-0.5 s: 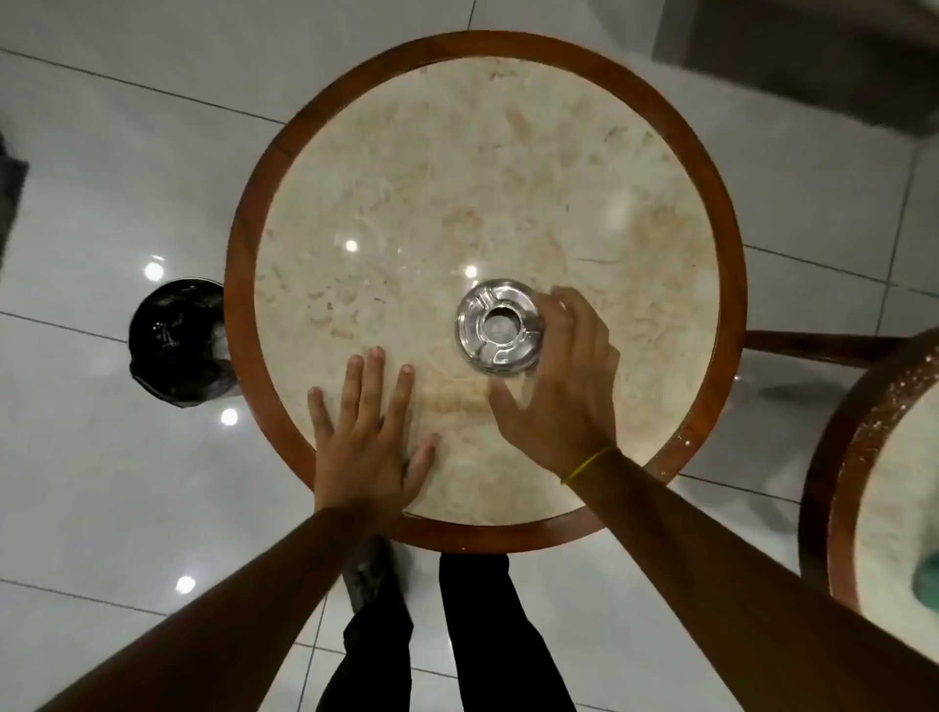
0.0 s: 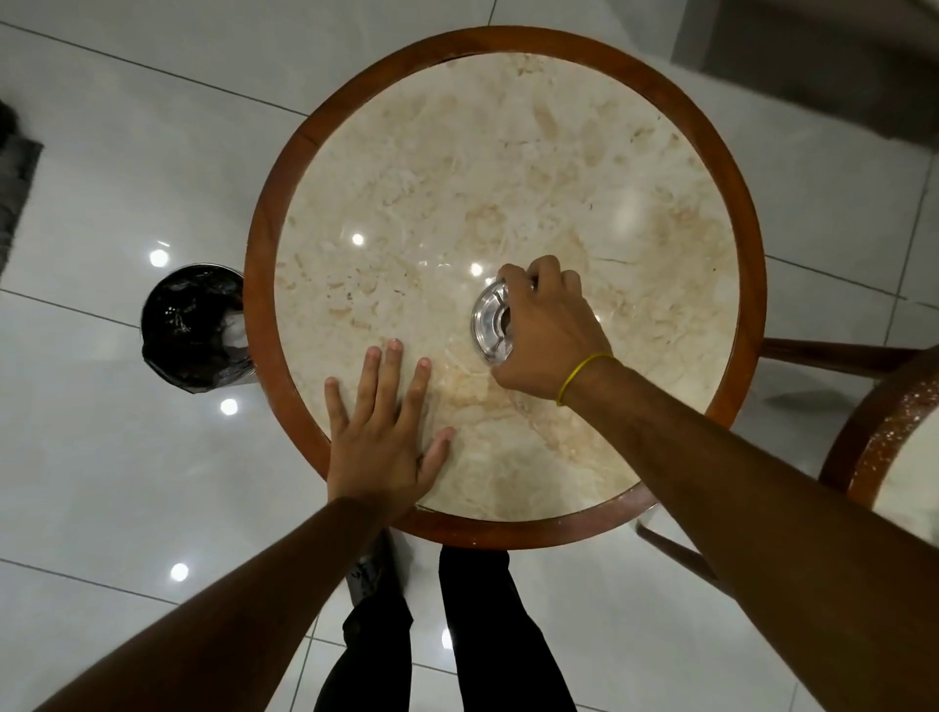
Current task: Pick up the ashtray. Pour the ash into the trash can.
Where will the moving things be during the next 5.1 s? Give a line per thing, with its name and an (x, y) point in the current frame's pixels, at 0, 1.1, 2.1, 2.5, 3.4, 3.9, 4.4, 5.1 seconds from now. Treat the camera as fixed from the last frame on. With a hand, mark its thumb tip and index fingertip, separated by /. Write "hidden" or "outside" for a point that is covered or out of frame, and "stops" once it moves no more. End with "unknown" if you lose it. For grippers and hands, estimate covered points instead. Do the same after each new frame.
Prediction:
metal ashtray lid with center hole: (512, 319) (646, 321) (655, 320) stops
round metal ashtray bowl: (521, 326) (521, 326) (477, 296) (260, 243) (93, 337) (94, 338) (101, 335) (114, 325)
right hand: (507, 371)/(506, 282) (615, 362)/(670, 273) (521, 291)/(513, 272) (313, 232)/(297, 214) (130, 320)/(103, 310) (130, 321)/(104, 313) (127, 320)/(110, 312) (137, 314)/(124, 304)

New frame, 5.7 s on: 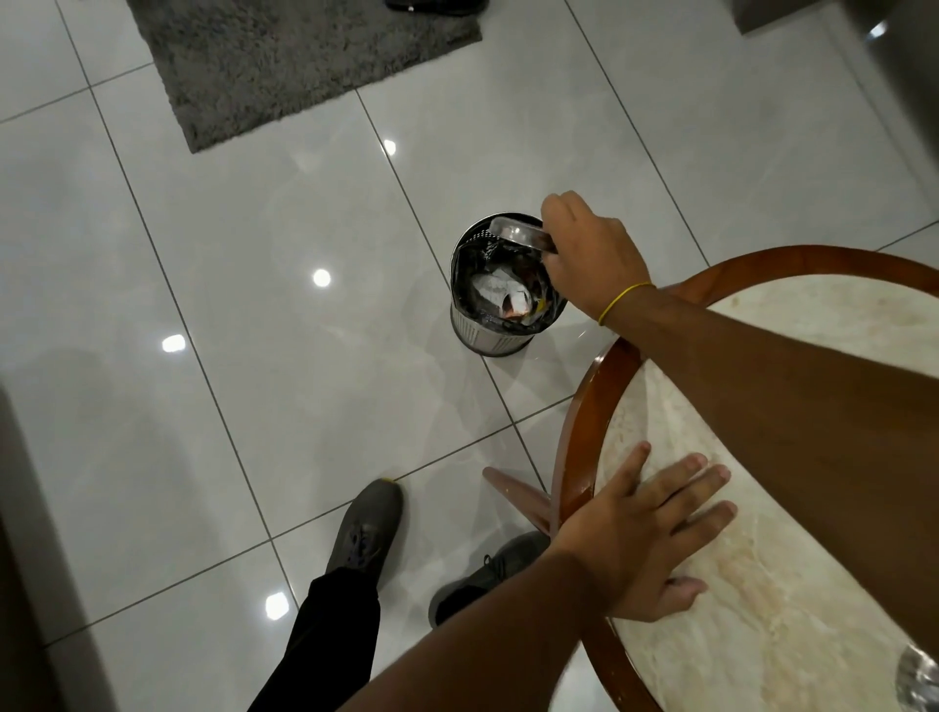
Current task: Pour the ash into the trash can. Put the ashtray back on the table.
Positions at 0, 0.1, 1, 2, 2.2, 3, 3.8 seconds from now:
metal ashtray lid with center hole: (921, 678) (921, 678) (921, 678) (921, 678) (921, 678) (917, 660) (825, 549)
round metal ashtray bowl: (521, 233) (517, 232) (685, 255) (833, 555) (827, 560) (823, 558) hidden
left hand: (688, 569)/(707, 490) (688, 571)/(708, 491) (694, 574)/(720, 491) (703, 581)/(718, 493) (702, 580)/(719, 493) (702, 578)/(718, 492) (695, 574)/(718, 493)
right hand: (559, 248)/(555, 228) (558, 251)/(551, 228) (720, 291)/(748, 273) (884, 615)/(903, 623) (883, 621)/(904, 627) (896, 670)/outside (814, 584)/(897, 536)

